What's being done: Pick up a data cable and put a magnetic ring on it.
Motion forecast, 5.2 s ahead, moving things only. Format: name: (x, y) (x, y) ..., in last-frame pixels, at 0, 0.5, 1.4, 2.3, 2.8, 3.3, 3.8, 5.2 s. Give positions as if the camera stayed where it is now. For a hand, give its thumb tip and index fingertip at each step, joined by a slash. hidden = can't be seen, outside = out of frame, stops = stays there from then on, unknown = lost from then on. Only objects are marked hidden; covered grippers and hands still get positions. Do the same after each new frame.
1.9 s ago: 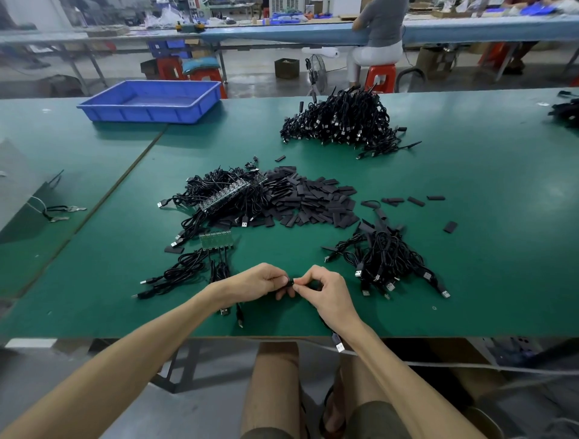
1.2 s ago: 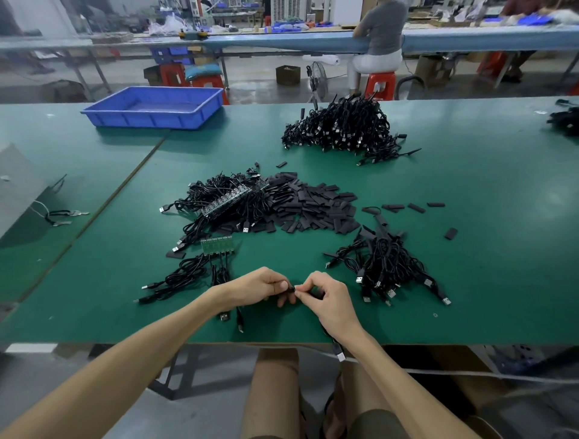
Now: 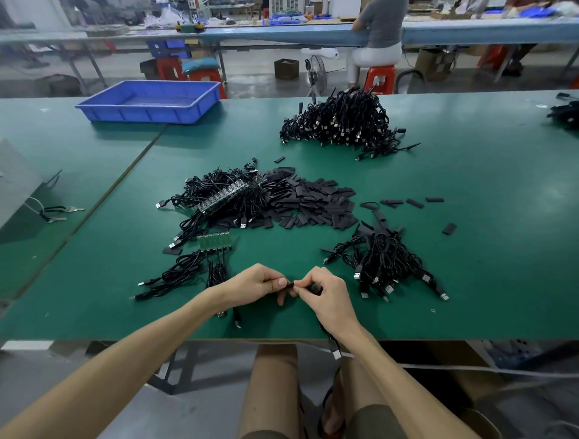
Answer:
black USB data cable: (324, 328) (323, 327) (321, 328) (321, 327) (319, 324) (320, 320) (321, 322) (317, 318)
left hand: (288, 278)/(287, 295) (288, 278)/(284, 299) (289, 277)/(285, 299) (288, 279)/(282, 299) (290, 278)/(290, 295) (286, 282)/(293, 276) (288, 280)/(293, 288) (282, 276)/(292, 278)

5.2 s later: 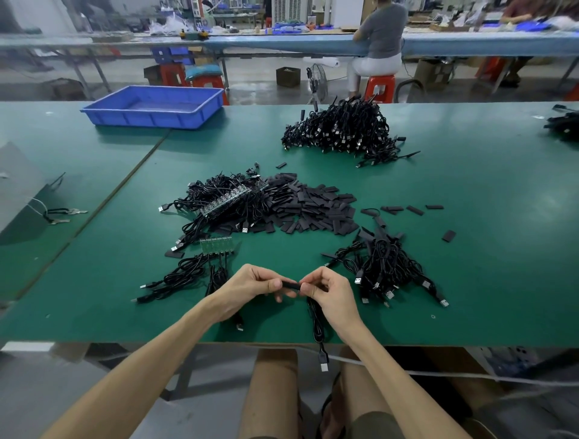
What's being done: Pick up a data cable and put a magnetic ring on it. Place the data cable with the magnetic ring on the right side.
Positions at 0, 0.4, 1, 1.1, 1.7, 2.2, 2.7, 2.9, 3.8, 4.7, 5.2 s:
black USB data cable: (318, 323) (320, 322) (381, 257) (390, 258) hidden hidden hidden hidden hidden hidden hidden
black magnetic ring sleeve: (290, 285) (305, 269) hidden hidden hidden hidden hidden hidden hidden hidden hidden
bunch of black cables on a green circuit board strip: (201, 270) (201, 270) (201, 270) (201, 270) (208, 271) (255, 293) (258, 297) (260, 298) (252, 286) (219, 290) (223, 291)
black USB data cable: hidden hidden hidden hidden hidden hidden hidden hidden hidden (294, 273) (304, 298)
left hand: (284, 281)/(293, 282) (328, 310)/(309, 316) (384, 239)/(374, 253) (395, 241)/(386, 253) (227, 249)/(212, 240) (292, 275)/(291, 270) (304, 272)/(300, 266) (305, 273)/(302, 266) (307, 271)/(302, 265) (239, 253)/(239, 255) (249, 244)/(248, 239)
right hand: (299, 288)/(302, 285) (315, 273)/(318, 269) (316, 270)/(307, 277) (317, 275)/(311, 286) (310, 273)/(304, 279) (298, 283)/(298, 279) (308, 279)/(310, 277) (310, 281)/(311, 279) (311, 279)/(314, 280) (327, 270)/(320, 266) (325, 265)/(319, 262)

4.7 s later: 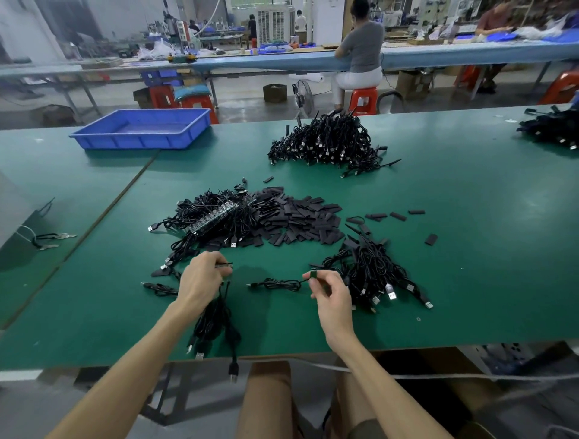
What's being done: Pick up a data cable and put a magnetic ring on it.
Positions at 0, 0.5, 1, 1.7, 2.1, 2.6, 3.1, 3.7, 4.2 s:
bunch of black cables on a green circuit board strip: (208, 306) (213, 307) (207, 291) stops
black USB data cable: (281, 284) (292, 309) (293, 311) (291, 314) (288, 318) (294, 324) (298, 327) stops
black magnetic ring sleeve: hidden hidden hidden (288, 269) (291, 284) (279, 260) (283, 266) (281, 267) (287, 273)
left hand: (228, 268)/(227, 270) (237, 258)/(236, 253) (282, 235)/(275, 234) (285, 267)/(284, 271) (290, 282)/(290, 273) (280, 262)/(285, 259) (284, 267)/(289, 264) (281, 269)/(288, 265) (287, 273)/(290, 270)
right hand: (313, 279)/(306, 276) (312, 275)/(305, 272) (303, 277)/(298, 278) (304, 276)/(298, 281) (300, 280)/(294, 285) (299, 281)/(298, 286) stops

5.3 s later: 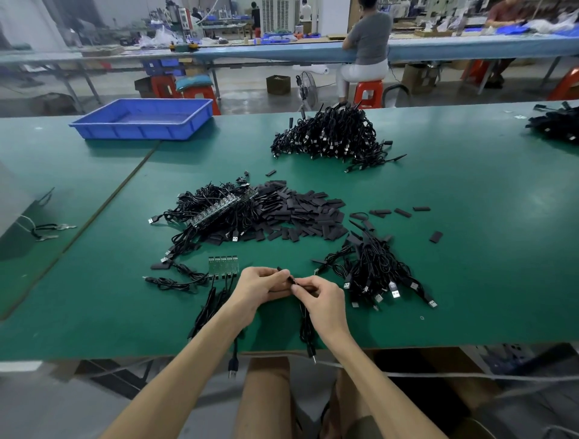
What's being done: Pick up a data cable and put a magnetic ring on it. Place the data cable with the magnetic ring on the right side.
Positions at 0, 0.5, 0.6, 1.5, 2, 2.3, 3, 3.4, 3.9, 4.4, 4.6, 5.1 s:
bunch of black cables on a green circuit board strip: (210, 288) (210, 288) (210, 288) (210, 288) (210, 288) (210, 288) (210, 288) (210, 288) (210, 288) (211, 296) (220, 299) (253, 302)
black USB data cable: (306, 326) (306, 325) (306, 324) (302, 331) (300, 330) (290, 318) (301, 283) (370, 259) (371, 263) hidden hidden hidden
black magnetic ring sleeve: (285, 275) (285, 274) (285, 275) (290, 285) (289, 282) (283, 267) (305, 243) hidden hidden hidden hidden hidden
left hand: (289, 272)/(290, 278) (286, 272)/(291, 277) (286, 272)/(290, 277) (291, 279)/(296, 272) (290, 278)/(294, 268) (283, 269)/(286, 263) (306, 281)/(308, 276) (368, 255)/(362, 248) (375, 251)/(364, 240) (235, 268)/(226, 261) (252, 271)/(249, 269) (289, 280)/(290, 277)
right hand: (293, 287)/(294, 281) (294, 286)/(297, 285) (292, 288)/(297, 287) (291, 291)/(297, 290) (290, 289)/(297, 288) (288, 287)/(295, 281) (324, 267)/(310, 271) (310, 285)/(308, 295) (314, 285)/(307, 283) (301, 276)/(295, 283) (297, 280)/(295, 282) (293, 285)/(294, 281)

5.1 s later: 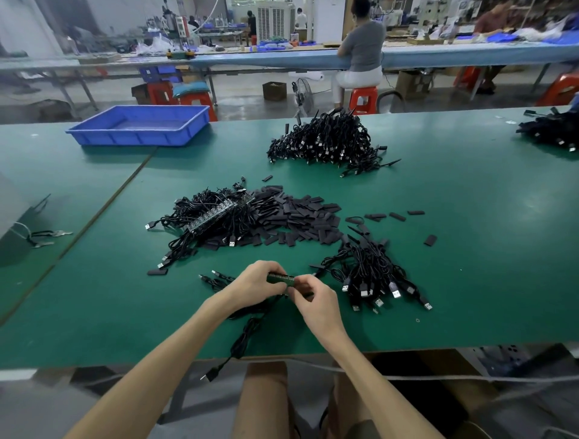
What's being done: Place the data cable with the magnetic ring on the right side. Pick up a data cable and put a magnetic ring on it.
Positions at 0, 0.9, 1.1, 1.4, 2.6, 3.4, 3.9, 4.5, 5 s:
bunch of black cables on a green circuit board strip: (249, 306) (243, 303) (232, 290) (218, 285) (213, 274) stops
black USB data cable: hidden hidden (263, 298) (279, 281) (277, 300) (277, 296) (278, 305) (282, 307) (283, 305)
black magnetic ring sleeve: hidden hidden hidden hidden hidden hidden (279, 259) (280, 268) (284, 274)
left hand: (285, 284)/(286, 281) (286, 279)/(283, 277) (254, 264)/(255, 260) (236, 256)/(236, 252) (226, 239)/(228, 238) (285, 248)/(295, 239) (276, 255)/(283, 258) (280, 271)/(287, 260) (288, 277)/(291, 275)
right hand: (288, 289)/(290, 285) (294, 289)/(300, 291) (304, 279)/(303, 281) (315, 275)/(312, 276) (314, 274)/(308, 270) (312, 275)/(302, 275) (310, 274)/(301, 271) (309, 273)/(306, 280) (308, 274)/(304, 279)

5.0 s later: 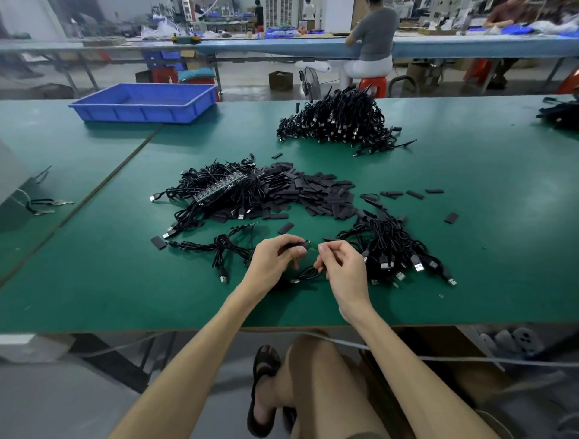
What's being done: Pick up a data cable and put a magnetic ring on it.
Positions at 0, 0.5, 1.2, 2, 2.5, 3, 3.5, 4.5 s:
black magnetic ring sleeve: (297, 245) (298, 246) (298, 245) (299, 245) (300, 246) (300, 248) (306, 256) (301, 255)
left hand: (301, 248)/(305, 246) (296, 246)/(303, 246) (294, 248)/(301, 244) (294, 247)/(300, 244) (296, 250)/(302, 243) (297, 250)/(304, 245) (306, 259)/(309, 252) (303, 257)/(309, 252)
right hand: (323, 245)/(319, 251) (322, 247)/(318, 252) (322, 249)/(319, 253) (320, 251)/(318, 255) (319, 251)/(316, 257) (319, 251)/(317, 258) (317, 252)/(316, 257) (310, 249)/(313, 253)

